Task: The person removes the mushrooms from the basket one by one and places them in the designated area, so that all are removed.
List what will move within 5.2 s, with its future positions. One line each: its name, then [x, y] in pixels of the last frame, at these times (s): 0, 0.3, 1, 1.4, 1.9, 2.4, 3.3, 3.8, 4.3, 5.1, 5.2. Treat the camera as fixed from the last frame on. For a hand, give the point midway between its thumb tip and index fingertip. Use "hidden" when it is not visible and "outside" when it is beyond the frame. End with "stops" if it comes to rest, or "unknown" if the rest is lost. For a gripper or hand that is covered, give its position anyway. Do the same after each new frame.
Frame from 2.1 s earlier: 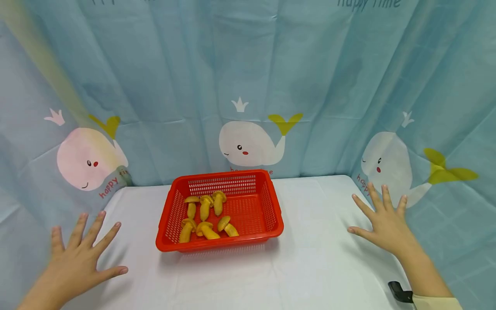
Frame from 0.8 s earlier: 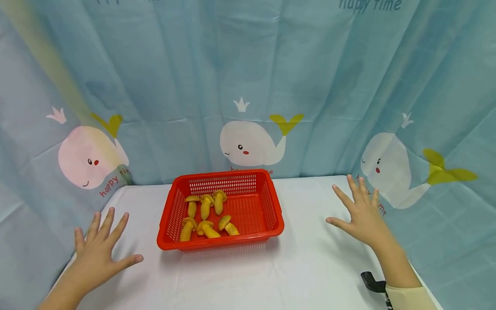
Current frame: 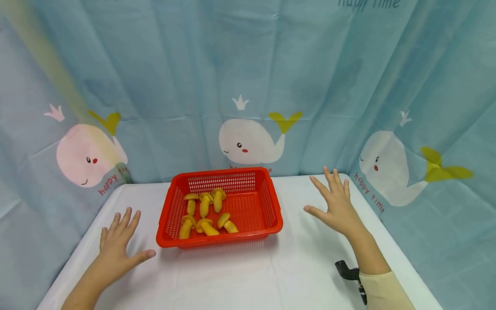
left hand: [140, 233] [147, 232] [157, 229] [160, 227] [160, 228] [160, 229] stops

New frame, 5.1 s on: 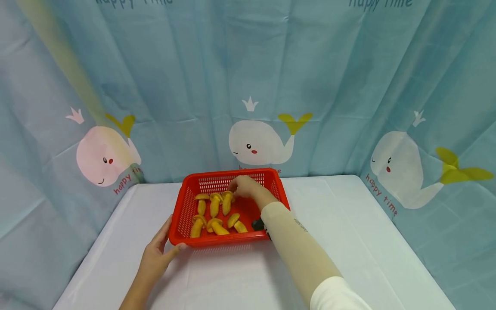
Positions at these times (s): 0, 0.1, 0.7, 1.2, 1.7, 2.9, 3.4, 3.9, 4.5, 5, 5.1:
yellow mushroom: [227, 202] [227, 202] [226, 203] [227, 201] [232, 190] [254, 200] [275, 208] [293, 213] [306, 212] [310, 215] [309, 215]
right hand: [224, 195] [224, 195] [223, 195] [224, 192] [228, 181] [253, 187] [275, 195] [292, 202] [305, 201] [309, 205] [309, 206]

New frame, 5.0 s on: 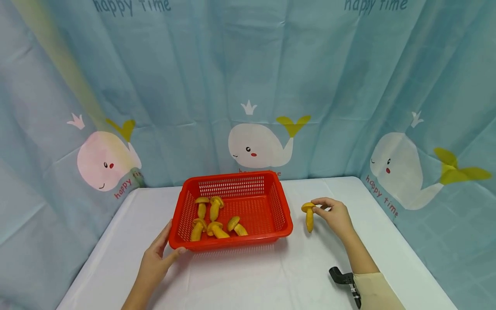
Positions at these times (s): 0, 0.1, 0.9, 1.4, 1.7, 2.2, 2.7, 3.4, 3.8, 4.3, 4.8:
right hand: [309, 207] [309, 208] [307, 213] [305, 215] [305, 215] [307, 207] [296, 205] [269, 189] [244, 169] [216, 173] [211, 188]

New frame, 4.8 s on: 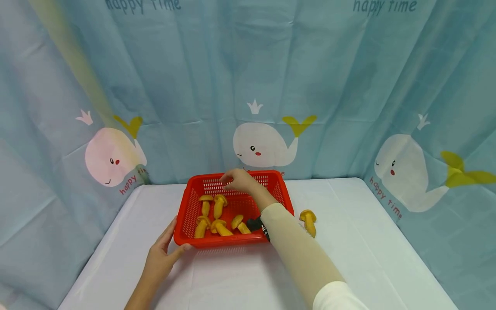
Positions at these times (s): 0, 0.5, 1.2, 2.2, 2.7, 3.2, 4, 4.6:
yellow mushroom: [219, 206] [219, 206] [218, 206] [218, 192] [219, 189] [231, 190] [262, 203] [285, 215]
right hand: [216, 186] [215, 193] [216, 199] [215, 185] [216, 181] [229, 181] [262, 195] [286, 207]

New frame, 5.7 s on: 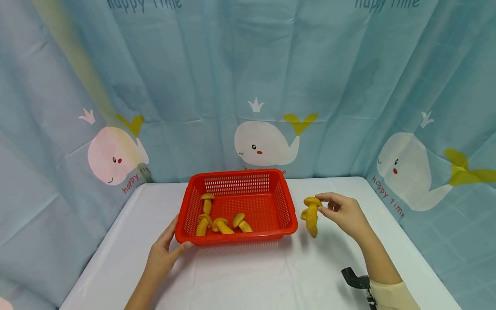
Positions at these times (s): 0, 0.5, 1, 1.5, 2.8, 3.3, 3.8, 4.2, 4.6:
yellow mushroom: [312, 210] [324, 209] [328, 211] [330, 217] [329, 223] stops
right hand: [314, 204] [326, 202] [330, 203] [331, 208] [329, 215] [331, 213] [328, 204] [312, 204] [295, 206]

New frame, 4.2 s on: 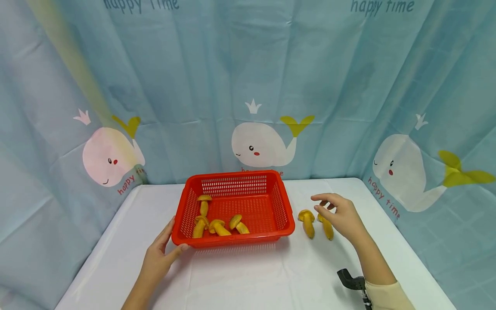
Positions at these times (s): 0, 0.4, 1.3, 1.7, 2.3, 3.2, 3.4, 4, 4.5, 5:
right hand: [309, 205] [292, 207] [236, 169] [214, 171] [201, 183] [199, 196] [199, 199] [199, 201] [198, 202] [198, 193]

